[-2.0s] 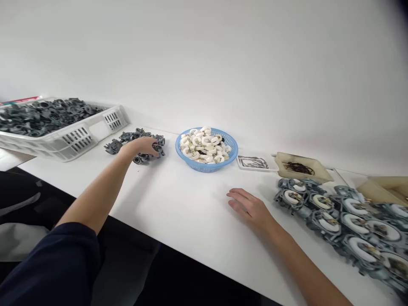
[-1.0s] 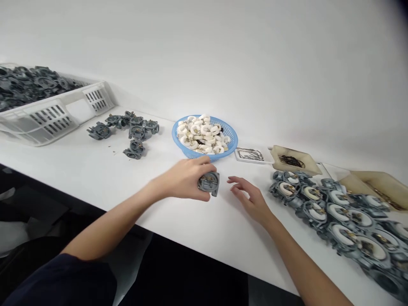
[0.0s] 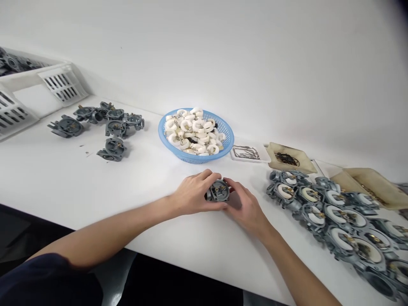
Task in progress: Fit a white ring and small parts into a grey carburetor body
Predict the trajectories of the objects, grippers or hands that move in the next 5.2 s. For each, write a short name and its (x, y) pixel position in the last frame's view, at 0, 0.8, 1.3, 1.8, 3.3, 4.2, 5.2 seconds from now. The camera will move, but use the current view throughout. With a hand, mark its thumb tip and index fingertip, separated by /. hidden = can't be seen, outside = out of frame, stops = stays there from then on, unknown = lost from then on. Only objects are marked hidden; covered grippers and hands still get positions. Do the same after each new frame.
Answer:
grey carburetor body: (66, 127) (66, 127) (66, 127) (82, 128) (111, 147) stops
grey carburetor body: (88, 113) (88, 113) (88, 113) (88, 113) (88, 113) (132, 119) (131, 123)
left hand: (226, 206)/(220, 181) (173, 148)/(168, 148) (87, 103)/(79, 104) (106, 114)/(102, 110) (127, 111)/(119, 103) (143, 116)/(139, 114) (115, 124)/(113, 117)

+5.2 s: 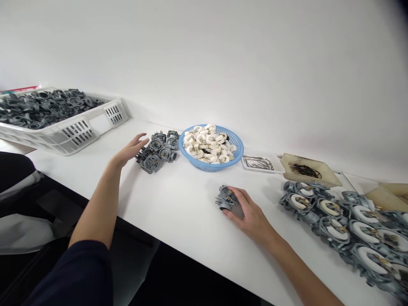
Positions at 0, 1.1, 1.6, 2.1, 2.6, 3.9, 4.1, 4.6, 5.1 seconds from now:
left hand: (150, 139)/(147, 134) (230, 208)/(235, 179) (224, 206)/(233, 188) (222, 206)/(231, 189) (222, 208)/(231, 190) (221, 203)/(228, 194) (221, 203)/(228, 194) (222, 204)/(231, 191) (229, 200)/(234, 188)
right hand: (226, 208)/(227, 187) (240, 208)/(240, 181) (234, 207)/(235, 186) (236, 175)/(235, 162) (220, 142)/(214, 139) (233, 186)/(224, 193) (232, 186)/(221, 191) (232, 201)/(231, 184) (237, 201)/(234, 186)

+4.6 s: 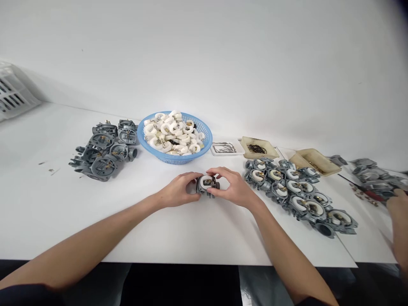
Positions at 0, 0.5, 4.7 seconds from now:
left hand: (199, 195)/(206, 180) (206, 190)/(209, 176) unknown
right hand: (209, 189)/(206, 173) (214, 189)/(209, 175) (199, 164)/(201, 166)

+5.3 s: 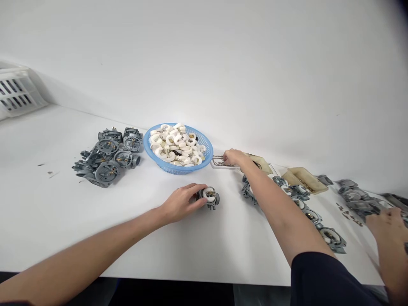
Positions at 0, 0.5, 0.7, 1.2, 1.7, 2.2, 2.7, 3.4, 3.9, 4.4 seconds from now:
small metal pin: hidden hidden (223, 159) (228, 186) (219, 197) (221, 200) (217, 202) (219, 197) stops

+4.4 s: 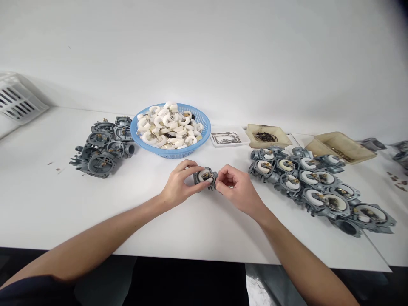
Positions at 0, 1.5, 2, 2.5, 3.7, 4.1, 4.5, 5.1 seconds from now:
right hand: (216, 183)/(221, 184) (216, 182)/(219, 184) (216, 182)/(219, 183) (218, 183)/(217, 180) (218, 185)/(211, 170) stops

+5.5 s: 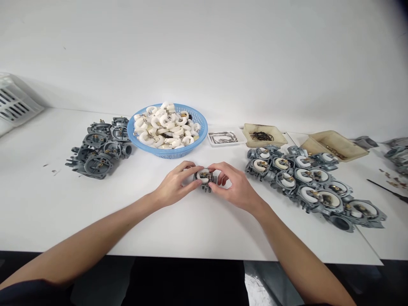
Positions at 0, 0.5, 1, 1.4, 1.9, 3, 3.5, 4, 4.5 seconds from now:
left hand: (200, 180)/(204, 168) (201, 181)/(203, 169) (201, 182)/(203, 170) (202, 183)/(203, 170) (203, 188)/(203, 167) (202, 186)/(204, 169) (203, 186)/(204, 169) stops

